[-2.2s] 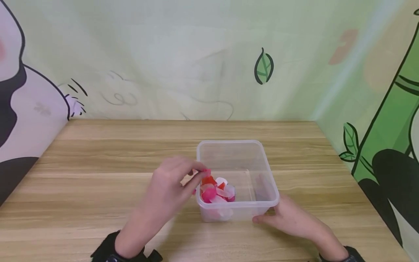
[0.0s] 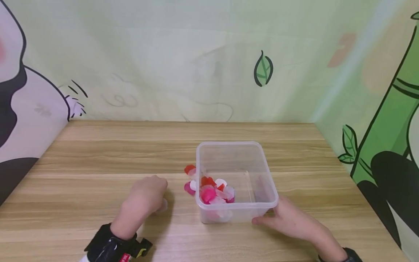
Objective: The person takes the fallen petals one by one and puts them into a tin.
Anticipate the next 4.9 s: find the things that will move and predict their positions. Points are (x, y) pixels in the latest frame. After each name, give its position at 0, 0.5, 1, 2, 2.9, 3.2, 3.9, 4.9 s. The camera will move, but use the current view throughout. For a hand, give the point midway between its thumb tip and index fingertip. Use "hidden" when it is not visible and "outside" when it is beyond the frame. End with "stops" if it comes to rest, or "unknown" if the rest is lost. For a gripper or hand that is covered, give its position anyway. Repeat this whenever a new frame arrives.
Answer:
pale pink round petal: (162, 206) (164, 208) (165, 207) (192, 164) (218, 199) stops
left hand: (159, 195) (164, 192) (164, 197) (189, 163) (202, 165) (192, 165) (193, 185) (188, 186)

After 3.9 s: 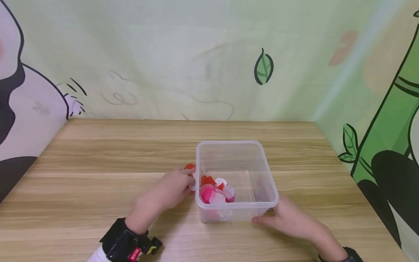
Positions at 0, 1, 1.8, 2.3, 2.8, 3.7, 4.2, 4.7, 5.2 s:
small white petal: (192, 187) (191, 188) (193, 157) (212, 170) (219, 179) stops
magenta petal: (187, 191) (187, 191) (187, 191) (187, 191) (187, 191) (187, 193) (187, 192) (185, 158) (203, 164)
left hand: (193, 184) (188, 185) (190, 157) (207, 171) (195, 163) (185, 187) (185, 185) (185, 158) (200, 163)

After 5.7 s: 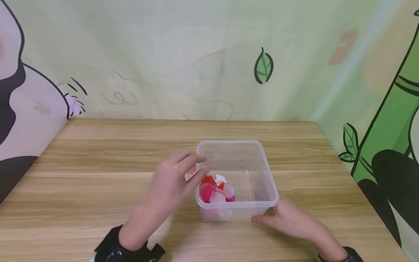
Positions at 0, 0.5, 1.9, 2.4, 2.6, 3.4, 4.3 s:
translucent light pink petal: (192, 170) (192, 170) hidden hidden hidden (199, 156) (222, 181)
left hand: (205, 163) (189, 161) (186, 181) (185, 179) (182, 176) (198, 160) (189, 160)

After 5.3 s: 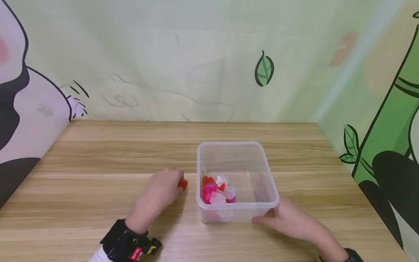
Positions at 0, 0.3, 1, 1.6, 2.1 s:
red petal: (183, 184) (183, 186) (188, 165) (212, 174) (214, 193)
left hand: (181, 182) (181, 181) (186, 165) (207, 175) (211, 180)

